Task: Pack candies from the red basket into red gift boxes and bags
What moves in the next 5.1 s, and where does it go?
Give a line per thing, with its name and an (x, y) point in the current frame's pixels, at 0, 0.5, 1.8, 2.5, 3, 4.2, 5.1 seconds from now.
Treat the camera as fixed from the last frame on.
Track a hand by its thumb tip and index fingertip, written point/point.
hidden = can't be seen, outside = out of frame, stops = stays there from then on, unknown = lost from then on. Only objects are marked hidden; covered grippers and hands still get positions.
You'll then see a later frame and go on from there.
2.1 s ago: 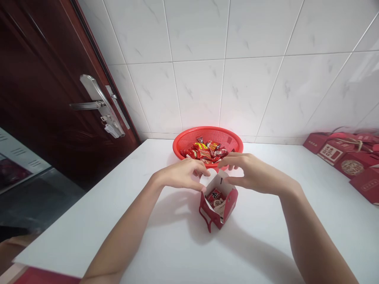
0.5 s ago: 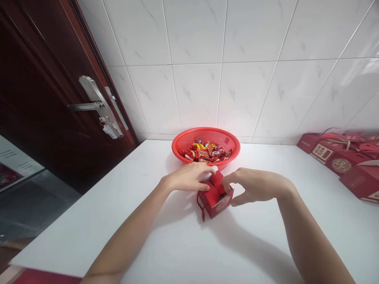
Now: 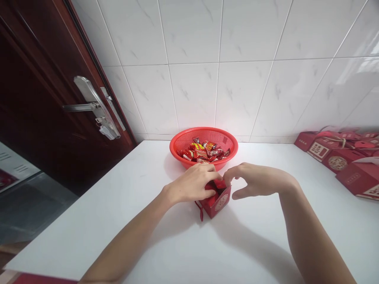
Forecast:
left hand: (216, 190)/(222, 184) (217, 193)/(218, 192) (202, 179)/(210, 170) (202, 184)/(209, 180) (206, 189)/(211, 179) (217, 218)/(213, 197) (217, 197)/(223, 177)
right hand: (233, 197)/(227, 191) (231, 195)/(226, 195) (224, 196)/(217, 194) (216, 188)/(227, 187) (215, 194)/(216, 184) (219, 202)/(218, 192) (222, 176)/(225, 177)

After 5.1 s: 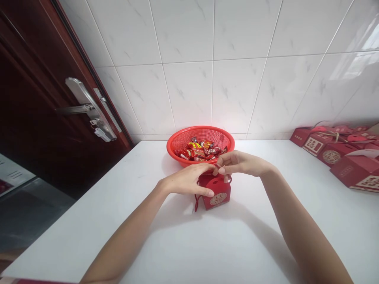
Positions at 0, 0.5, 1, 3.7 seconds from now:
red gift box with ribbon handles: (215, 191) (214, 191) (214, 189) (315, 187)
left hand: (215, 195)/(220, 175) (200, 190)/(211, 176) (203, 166)/(206, 161) unknown
right hand: (218, 174)/(222, 174) (217, 176)/(221, 175) (220, 168)/(225, 167) (338, 166)/(344, 170)

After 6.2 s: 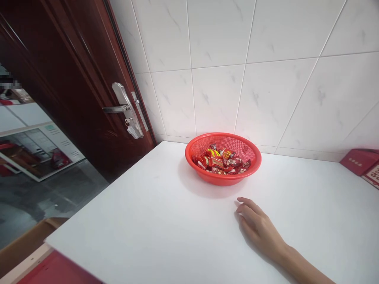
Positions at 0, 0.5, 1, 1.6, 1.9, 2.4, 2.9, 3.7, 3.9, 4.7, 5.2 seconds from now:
red and cream gift box with arched flaps: hidden hidden (129, 187) (233, 207) (237, 204) (232, 207) (221, 207) (218, 209) stops
right hand: (243, 215)/(237, 217) (244, 216)/(237, 219) (243, 215)/(237, 216) (256, 204)/(245, 193) (250, 202)/(247, 183) (255, 193)/(257, 197) (247, 199)/(236, 209) (247, 199)/(247, 221) (244, 201)/(246, 221) (241, 204)/(245, 221) (240, 204)/(245, 220)

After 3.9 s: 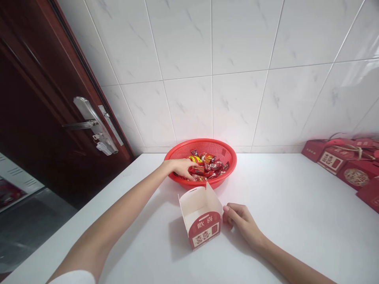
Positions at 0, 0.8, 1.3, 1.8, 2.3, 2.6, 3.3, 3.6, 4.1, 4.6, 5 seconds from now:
red snack packet with yellow print: hidden hidden hidden hidden hidden hidden hidden (212, 159) (227, 157) (246, 186) (242, 189)
left hand: (195, 183)/(198, 168) (200, 154)/(189, 160) (191, 154)/(192, 155) unknown
right hand: (223, 205)/(228, 224) (221, 208)/(227, 225) (220, 208)/(227, 225) (219, 209)/(226, 225) (218, 210)/(225, 226) (218, 211)/(225, 225) (218, 212)/(224, 226) (218, 211)/(225, 225) (230, 199)/(225, 199) (240, 181)/(235, 183) (238, 183)/(232, 181)

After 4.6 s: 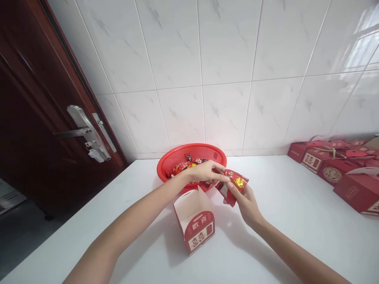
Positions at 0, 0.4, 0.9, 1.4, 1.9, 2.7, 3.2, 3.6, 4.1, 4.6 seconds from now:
red snack packet with yellow print: (233, 186) (230, 189) (231, 189) (228, 196) (227, 198) (227, 198) (227, 198) (227, 198) (228, 197) (233, 188)
small red candy packet: hidden hidden hidden hidden hidden hidden hidden (199, 162) (224, 176) (220, 180)
left hand: (232, 181)/(221, 182) (226, 165)/(226, 168) (230, 174)/(238, 168) (186, 186)/(189, 182) (188, 184)/(189, 179) (196, 164)/(197, 163) (195, 181)/(196, 179) (202, 164)/(198, 165) (221, 181)/(222, 174) (217, 180)/(218, 176)
right hand: (228, 181)/(224, 184) (226, 184)/(221, 182) (227, 180)/(223, 178) (223, 191)/(221, 190) (224, 193)/(221, 192) (224, 192)/(221, 191) (223, 193)/(221, 191) (223, 194)/(222, 191) (224, 192)/(221, 189) (227, 183)/(222, 178)

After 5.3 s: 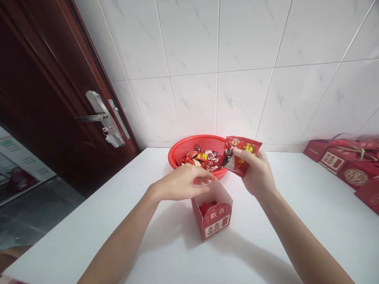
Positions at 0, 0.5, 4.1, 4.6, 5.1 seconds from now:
red and cream gift box with arched flaps: (212, 211) hidden (206, 217) stops
red snack packet with yellow print: (240, 155) (210, 175) (204, 212) (204, 212) hidden
right hand: (232, 149)/(230, 147) (212, 177)/(206, 167) (212, 210)/(213, 204) (210, 221)/(207, 214) (212, 209)/(208, 206)

